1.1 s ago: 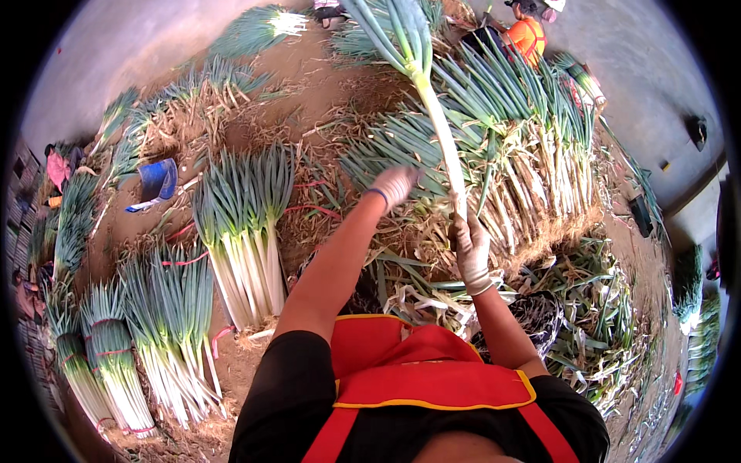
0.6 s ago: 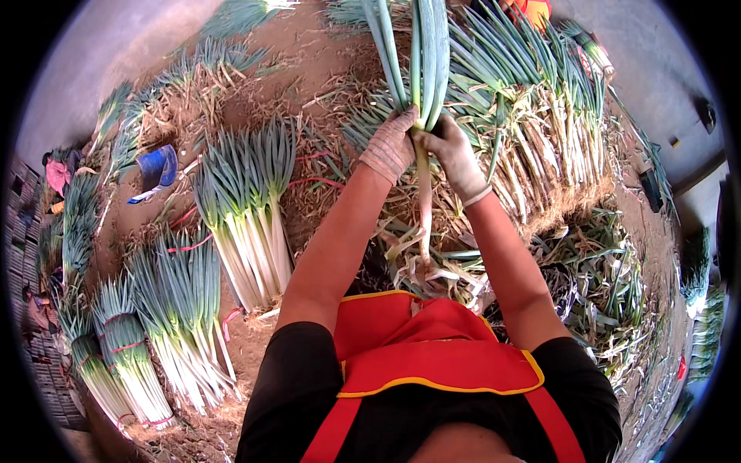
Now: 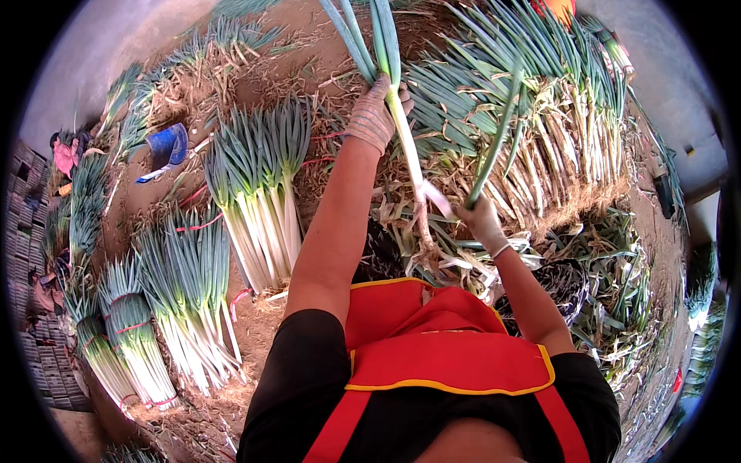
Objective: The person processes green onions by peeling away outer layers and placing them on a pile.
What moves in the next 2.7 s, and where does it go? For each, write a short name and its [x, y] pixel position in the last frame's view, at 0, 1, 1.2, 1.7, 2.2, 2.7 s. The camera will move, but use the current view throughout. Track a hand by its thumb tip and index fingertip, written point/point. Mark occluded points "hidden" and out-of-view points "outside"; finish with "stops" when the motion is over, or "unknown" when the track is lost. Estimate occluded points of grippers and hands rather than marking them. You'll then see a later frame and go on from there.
long green onion with white stalk: [396, 108] [423, 113] [397, 109] [385, 110] [392, 91] [358, 75]
left hand: [383, 76]/[390, 76] [399, 69]/[424, 84] [360, 65]/[386, 72] [348, 69]/[360, 73] [376, 61]/[394, 68] [367, 76]/[380, 83]
right hand: [454, 207]/[461, 206] [430, 169]/[423, 161] [422, 239]/[421, 240] [452, 247]/[450, 235] [479, 219]/[458, 215] [467, 227]/[456, 232]

